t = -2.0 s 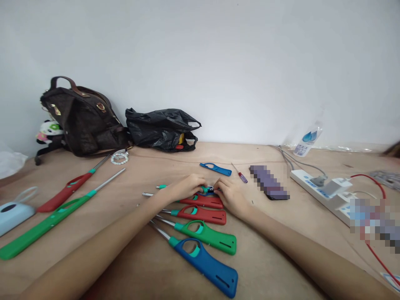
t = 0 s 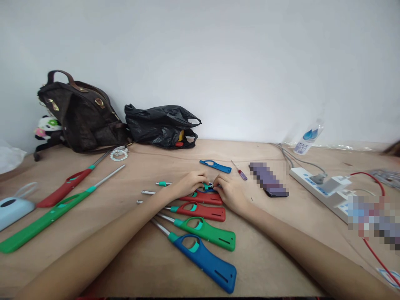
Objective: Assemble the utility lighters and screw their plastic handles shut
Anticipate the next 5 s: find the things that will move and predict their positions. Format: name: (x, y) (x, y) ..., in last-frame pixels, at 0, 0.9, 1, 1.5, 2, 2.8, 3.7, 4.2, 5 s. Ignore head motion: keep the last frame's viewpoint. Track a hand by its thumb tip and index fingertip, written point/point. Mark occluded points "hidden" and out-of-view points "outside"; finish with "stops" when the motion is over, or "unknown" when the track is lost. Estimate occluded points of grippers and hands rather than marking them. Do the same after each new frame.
left hand: (204, 182)/(208, 187) (200, 186)/(205, 189) (200, 187)/(204, 189) (200, 187)/(209, 187) (200, 186)/(208, 187) (194, 184)/(200, 187) (196, 183)/(196, 186) (201, 183)/(209, 185) (202, 185)/(207, 187)

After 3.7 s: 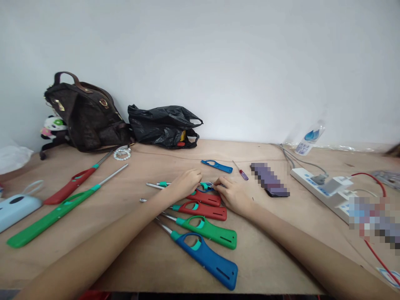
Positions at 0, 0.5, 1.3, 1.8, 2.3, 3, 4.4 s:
left hand: (197, 182)/(198, 185) (203, 183)/(210, 184) (203, 184)/(208, 186) (203, 184)/(208, 186) (206, 183)/(212, 186) (203, 183)/(210, 186) (198, 182)/(198, 186)

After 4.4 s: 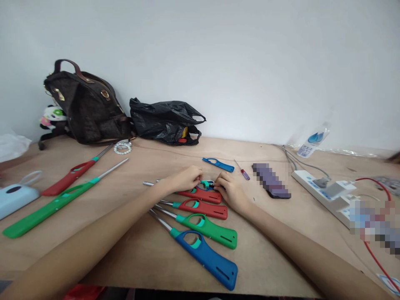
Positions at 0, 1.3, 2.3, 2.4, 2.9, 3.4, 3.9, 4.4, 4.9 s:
left hand: (198, 180)/(198, 184) (205, 182)/(210, 183) (203, 182)/(208, 184) (202, 182)/(207, 184) (202, 182)/(206, 185) (203, 182)/(207, 183) (199, 179)/(209, 182) (206, 179)/(204, 179) (207, 181)/(205, 182)

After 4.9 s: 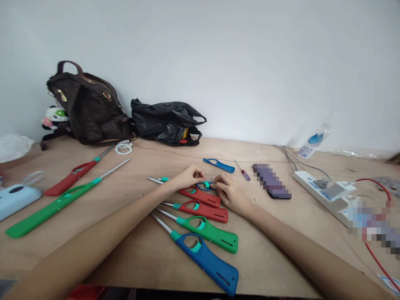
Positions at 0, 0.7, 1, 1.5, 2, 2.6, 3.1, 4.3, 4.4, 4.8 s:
blue plastic handle cover: (220, 165) (220, 165) (220, 165) (216, 165) (219, 161) (210, 181) stops
left hand: (208, 181)/(205, 182) (205, 181)/(206, 182) (203, 179)/(208, 184) (202, 180)/(205, 184) (197, 177)/(205, 183) (196, 170)/(198, 173) (196, 184)/(198, 180) (196, 184)/(198, 182) stops
right hand: (219, 189)/(210, 189) (219, 190)/(209, 191) (220, 184)/(211, 186) (221, 170)/(220, 166) (220, 164)/(217, 165) (214, 186)/(212, 180) (212, 187)/(211, 184) stops

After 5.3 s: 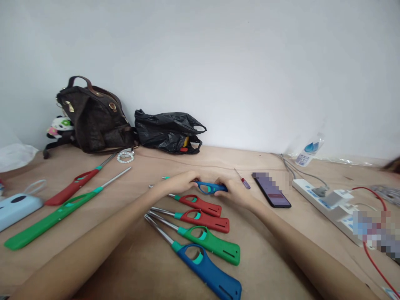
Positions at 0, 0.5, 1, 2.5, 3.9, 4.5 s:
blue utility lighter body: (207, 188) (208, 183) (214, 188) (213, 185) (209, 180) (214, 195)
blue plastic handle cover: (213, 187) (214, 182) (217, 188) (217, 186) (217, 182) (222, 196)
left hand: (197, 185)/(201, 185) (196, 179)/(201, 181) (207, 183)/(214, 188) (208, 186)/(208, 188) (203, 180)/(202, 183) (222, 200)/(225, 197)
right hand: (217, 194)/(216, 189) (219, 189)/(218, 185) (215, 188)/(215, 184) (215, 191)/(219, 188) (223, 189)/(227, 186) (228, 198)/(227, 193)

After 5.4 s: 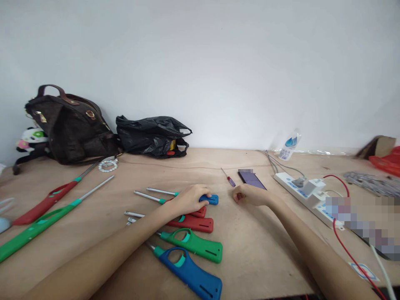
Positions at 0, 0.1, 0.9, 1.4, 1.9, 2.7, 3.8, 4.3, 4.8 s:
tiny metal screw: (236, 198) (232, 196) (214, 195) (215, 197) (213, 198) hidden hidden hidden hidden
right hand: (243, 201)/(239, 206) (238, 198)/(234, 202) (218, 195)/(215, 200) (218, 196)/(216, 199) (214, 197)/(216, 200) (214, 196)/(215, 198) (218, 197)/(214, 198) stops

